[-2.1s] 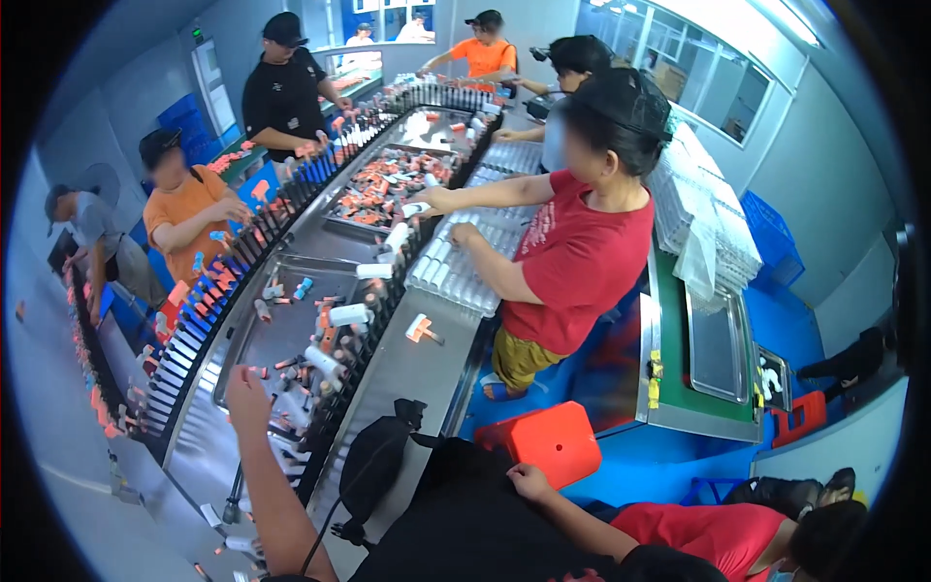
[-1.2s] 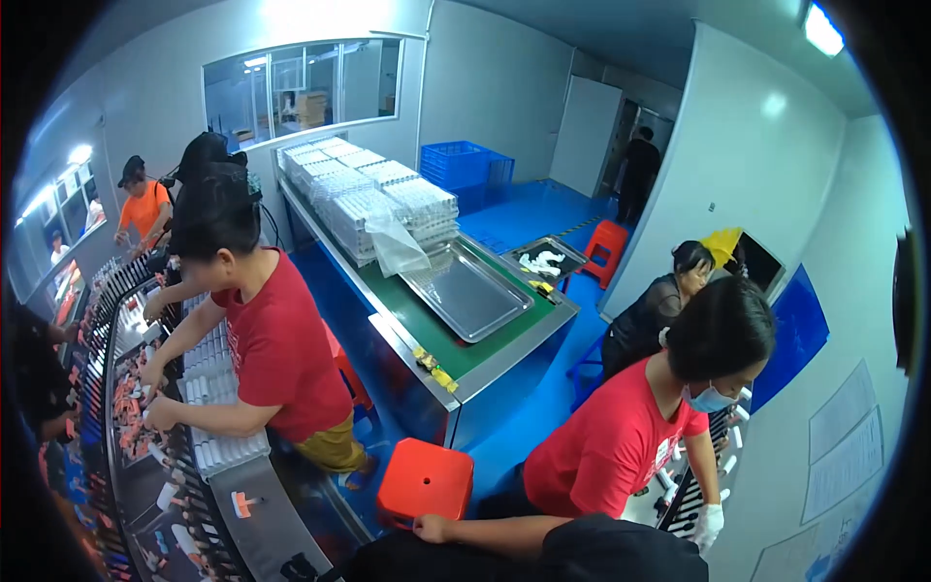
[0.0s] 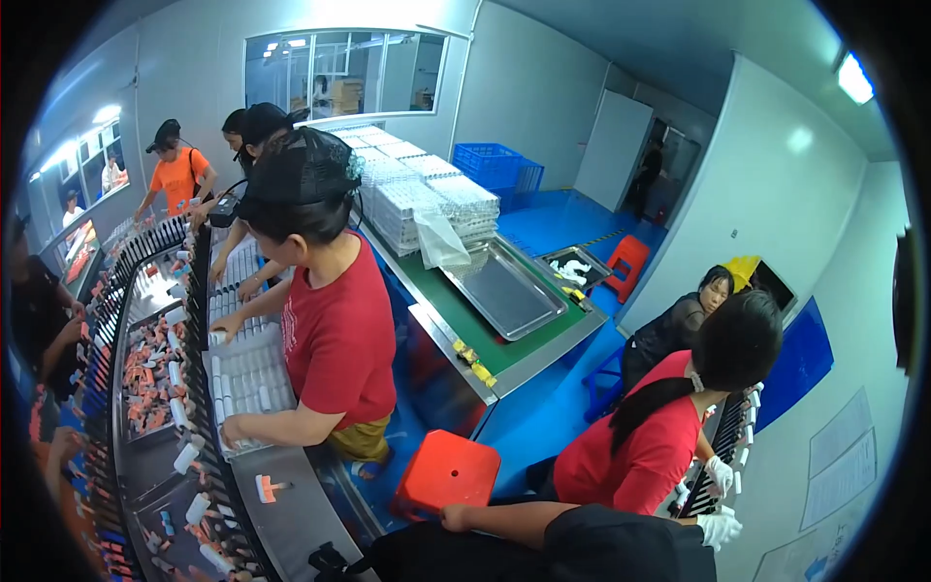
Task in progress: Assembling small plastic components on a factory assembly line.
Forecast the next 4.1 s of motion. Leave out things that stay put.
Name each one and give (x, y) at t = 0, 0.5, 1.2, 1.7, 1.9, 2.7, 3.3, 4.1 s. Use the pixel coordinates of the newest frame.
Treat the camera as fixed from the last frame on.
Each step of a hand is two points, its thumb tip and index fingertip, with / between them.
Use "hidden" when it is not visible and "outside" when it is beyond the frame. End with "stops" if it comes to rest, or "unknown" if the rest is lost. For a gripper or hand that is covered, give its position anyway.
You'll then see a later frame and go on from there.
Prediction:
left hand: (196, 566)/(186, 575) (235, 568)/(217, 564) (194, 561)/(184, 560) (210, 566)/(197, 569) (187, 533)/(177, 527) (241, 580)/(221, 578) (209, 548)/(183, 541) (219, 573)/(202, 573)
right hand: (444, 522)/(442, 523) (454, 517)/(459, 514) (172, 487)/(171, 486) (169, 498)/(173, 491) (163, 500)/(168, 495) (164, 503)/(168, 500) (152, 520)/(165, 513) (149, 506)/(159, 497)

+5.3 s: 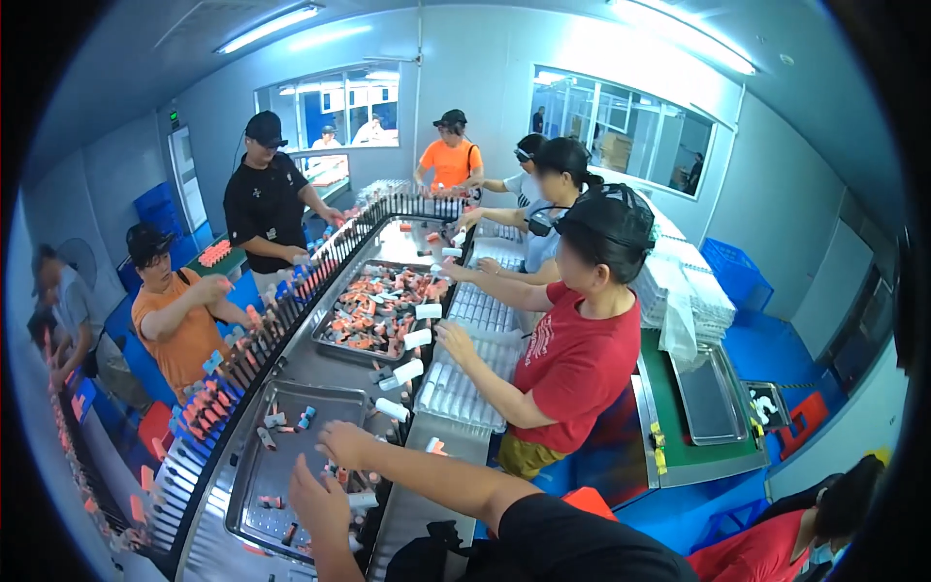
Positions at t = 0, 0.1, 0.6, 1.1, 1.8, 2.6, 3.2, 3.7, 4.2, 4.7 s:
left hand: (323, 477)/(299, 458) (334, 483)/(316, 470) (337, 483)/(318, 471) (348, 482)/(324, 469) (336, 467)/(308, 457) (337, 468)/(322, 463) (341, 444)/(322, 429) (323, 466)/(307, 454) (334, 470)/(319, 460) (329, 478)/(317, 477)
right hand: (320, 446)/(319, 440) (310, 454)/(304, 443) (336, 436)/(332, 433) (310, 398)/(328, 399) (318, 392)/(327, 394) (341, 391)/(347, 391) (351, 394)/(356, 392) (342, 444)/(332, 442) (323, 402)/(319, 402) (330, 355)/(331, 355)

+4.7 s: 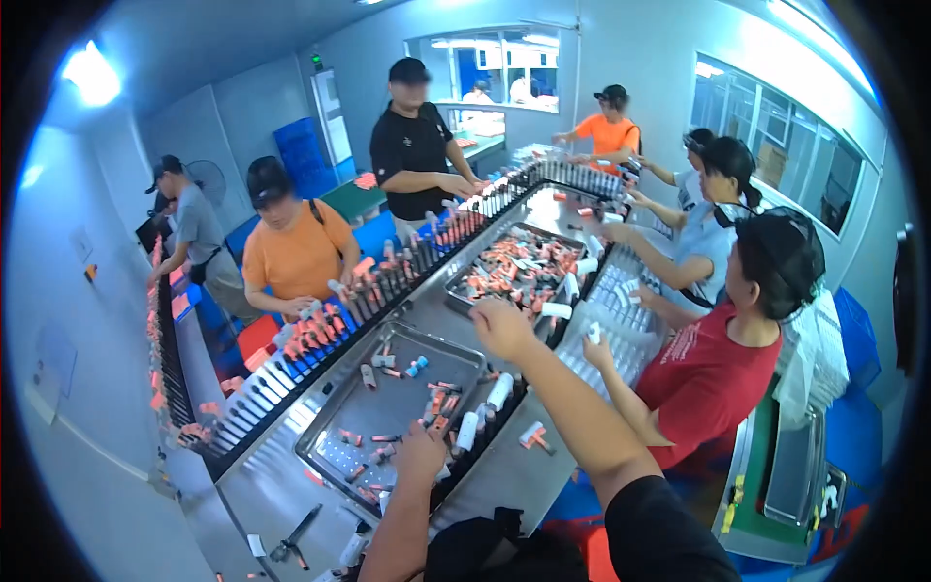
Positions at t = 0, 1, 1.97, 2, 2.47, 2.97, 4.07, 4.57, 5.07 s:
left hand: (429, 434)/(418, 429) (474, 391)/(463, 373) (471, 387)/(463, 367) (470, 386)/(462, 367) (457, 393)/(451, 390) (435, 428)/(417, 412) (442, 408)/(429, 399) (450, 386)/(432, 366) (459, 371)/(450, 362)
right hand: (476, 315)/(476, 315) (511, 311)/(518, 310) (491, 333)/(498, 338) (489, 333)/(496, 341) (469, 351)/(474, 363) (477, 335)/(476, 334) (492, 315)/(493, 316) (497, 324)/(500, 324) (471, 349)/(474, 342)

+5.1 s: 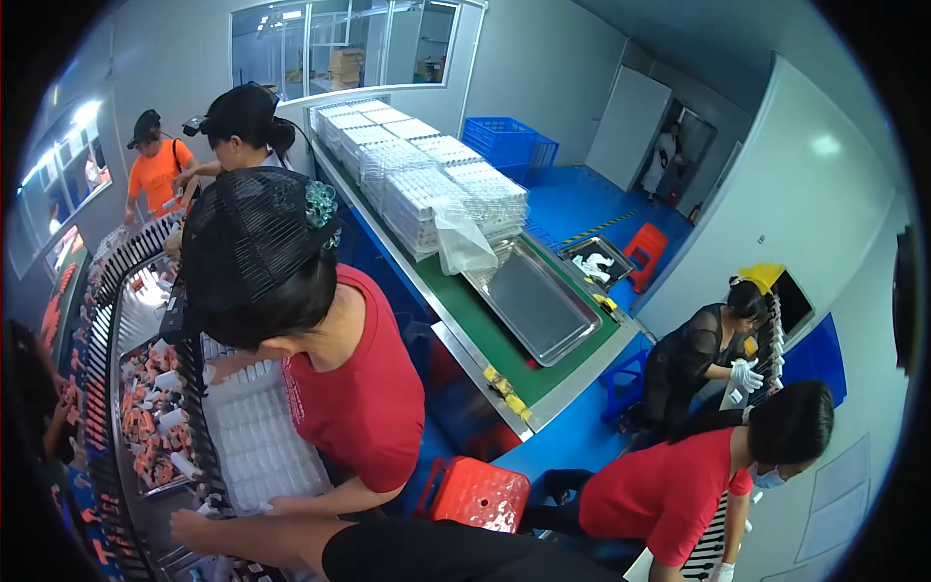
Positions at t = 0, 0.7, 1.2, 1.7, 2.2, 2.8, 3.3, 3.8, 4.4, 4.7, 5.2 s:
left hand: (208, 581)/(198, 576) (204, 560)/(190, 554) (210, 568)/(192, 571) (217, 572)/(193, 568) outside outside outside outside (211, 579)/(177, 572) outside (213, 559)/(192, 556)
right hand: (195, 535)/(190, 526) (321, 580)/(320, 576) (418, 559)/(412, 557) (415, 556)/(409, 553) (406, 557)/(400, 553) (409, 547)/(403, 543) (389, 560)/(385, 558) (359, 563)/(354, 561) (202, 535)/(206, 524) (167, 539)/(169, 528) (180, 523)/(184, 514)

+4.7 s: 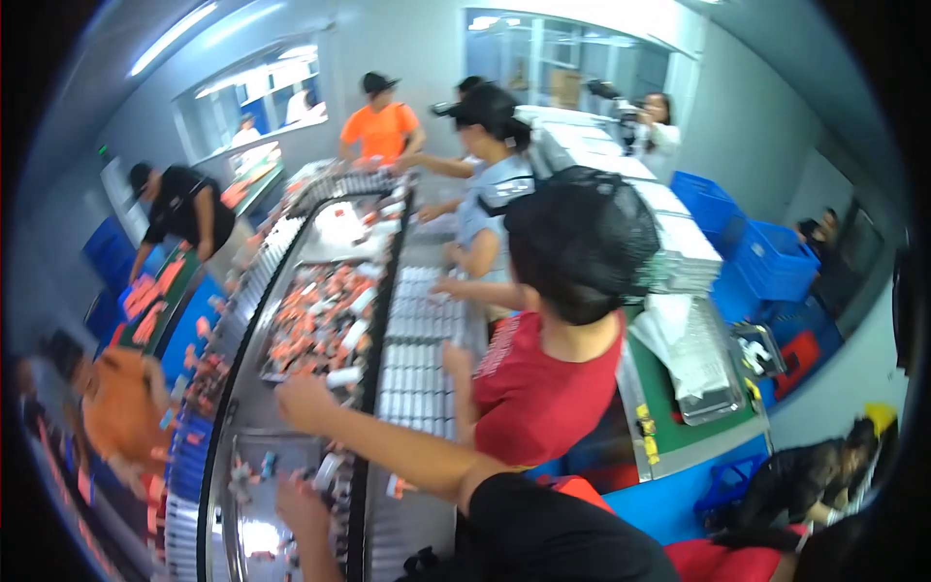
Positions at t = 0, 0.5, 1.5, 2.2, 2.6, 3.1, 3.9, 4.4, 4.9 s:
left hand: (297, 486)/(276, 471) (304, 458)/(281, 446) (304, 481)/(289, 468) (300, 467)/(285, 458) (302, 474)/(277, 458) (310, 475)/(283, 462) (300, 468)/(268, 449) (298, 463)/(268, 444) (307, 477)/(282, 464)
right hand: (271, 421)/(280, 414) (293, 415)/(301, 410) (280, 398)/(282, 393) (269, 390)/(272, 388) (266, 415)/(270, 411) (297, 365)/(293, 355) (288, 423)/(290, 410) (287, 402)/(291, 396) (267, 403)/(272, 397)

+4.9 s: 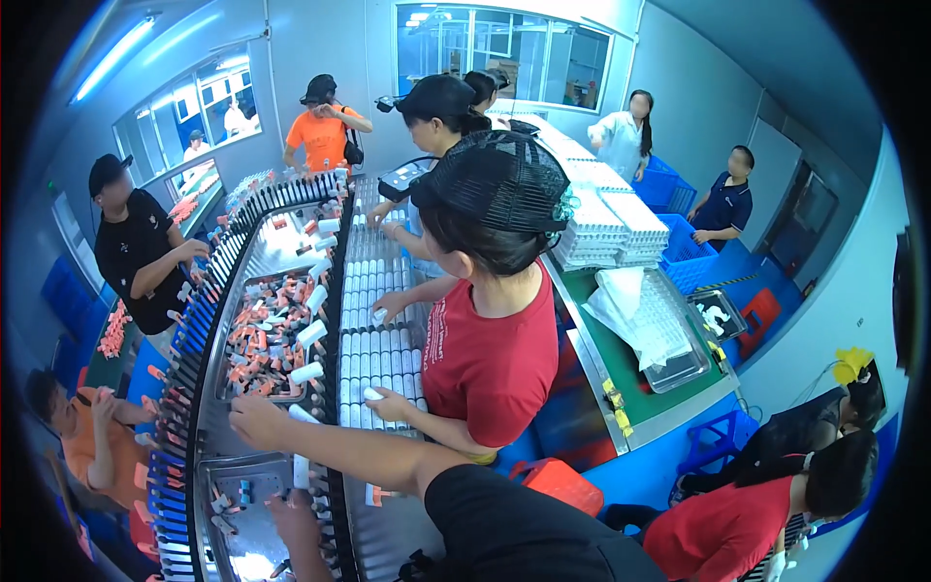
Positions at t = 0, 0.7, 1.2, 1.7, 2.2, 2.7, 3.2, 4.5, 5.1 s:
left hand: (289, 498)/(262, 490) (271, 479)/(243, 461) (275, 476)/(247, 462) (294, 484)/(267, 471) (294, 493)/(256, 483) (284, 497)/(246, 483) (301, 524)/(263, 508) (294, 528)/(274, 520) (288, 504)/(272, 496)
right hand: (236, 429)/(240, 423) (266, 415)/(266, 401) (255, 430)/(255, 412) (240, 411)/(241, 397) (252, 440)/(252, 431) (268, 437)/(269, 431) (285, 468)/(275, 457) (267, 475)/(265, 476) (280, 470)/(286, 463)

